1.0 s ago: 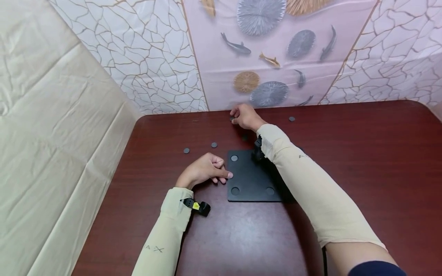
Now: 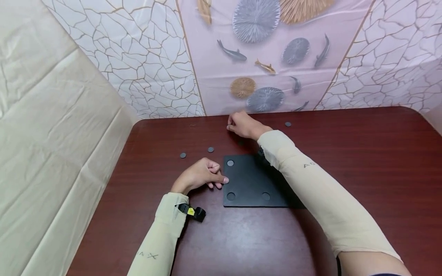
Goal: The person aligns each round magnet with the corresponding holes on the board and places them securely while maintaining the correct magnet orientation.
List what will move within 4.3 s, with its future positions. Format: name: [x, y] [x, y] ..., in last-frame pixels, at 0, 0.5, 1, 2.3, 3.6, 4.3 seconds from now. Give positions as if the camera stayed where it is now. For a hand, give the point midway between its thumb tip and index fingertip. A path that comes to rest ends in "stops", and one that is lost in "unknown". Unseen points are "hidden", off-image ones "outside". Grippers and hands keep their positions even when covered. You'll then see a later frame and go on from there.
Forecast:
small round gray magnet: [229, 126] [234, 134] [241, 135] [253, 154] [260, 162] [261, 162]
right hand: [233, 128] [237, 134] [244, 136] [256, 154] [263, 164] [263, 159]

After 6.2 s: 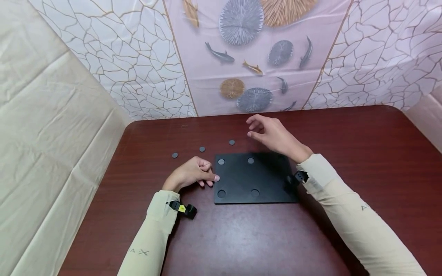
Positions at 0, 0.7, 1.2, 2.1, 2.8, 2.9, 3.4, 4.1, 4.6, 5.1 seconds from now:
right hand: [252, 129] [236, 139] [237, 142] [237, 142] [236, 144] [236, 144] [237, 145] [238, 146] [238, 146] [242, 143]

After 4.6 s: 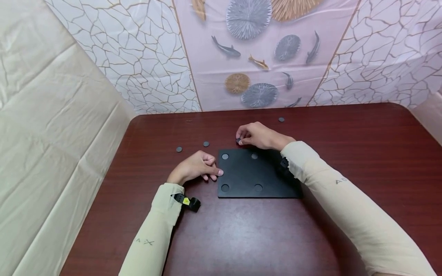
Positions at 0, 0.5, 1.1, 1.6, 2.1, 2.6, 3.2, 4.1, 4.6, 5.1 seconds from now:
small round gray magnet: [238, 140] [244, 138] [250, 142] [256, 142] [263, 145] [271, 147] [282, 153] stops
left hand: [217, 169] [217, 169] [216, 169] [217, 169] [217, 169] [217, 169] [217, 169] [217, 169] [225, 167] [230, 160]
right hand: [242, 141] [246, 139] [252, 142] [260, 142] [265, 144] [274, 147] [286, 153] stops

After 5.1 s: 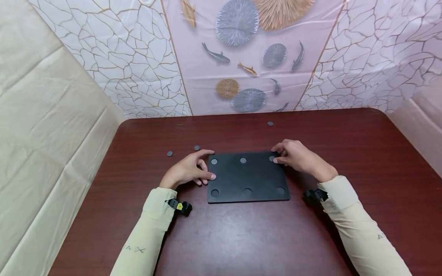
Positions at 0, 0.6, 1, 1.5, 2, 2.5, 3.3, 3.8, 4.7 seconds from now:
small round gray magnet: [270, 123] [270, 123] [270, 123] [270, 123] [270, 123] [270, 123] [273, 122] [273, 125] [263, 137]
right hand: [277, 156] [278, 140] [279, 123] [274, 119] [272, 123] [273, 124] [275, 122] [276, 125] [266, 137]

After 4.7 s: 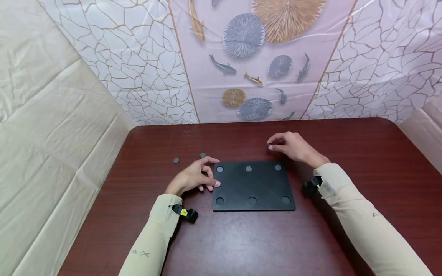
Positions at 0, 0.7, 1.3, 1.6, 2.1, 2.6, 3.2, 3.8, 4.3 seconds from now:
small round gray magnet: [269, 146] [257, 157] [255, 162] [252, 163] [247, 168] [244, 173] [236, 178] [225, 188] [221, 200]
right hand: [272, 145] [260, 158] [257, 163] [254, 163] [250, 169] [246, 174] [238, 178] [227, 189] [224, 200]

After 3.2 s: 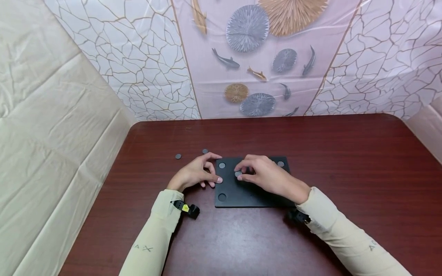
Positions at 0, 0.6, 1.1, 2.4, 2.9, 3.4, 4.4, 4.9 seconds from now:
small round gray magnet: [238, 174] [227, 184] [223, 196] stops
right hand: [240, 174] [229, 185] [226, 196] [225, 199] [237, 177] [270, 149] [287, 151] [285, 158]

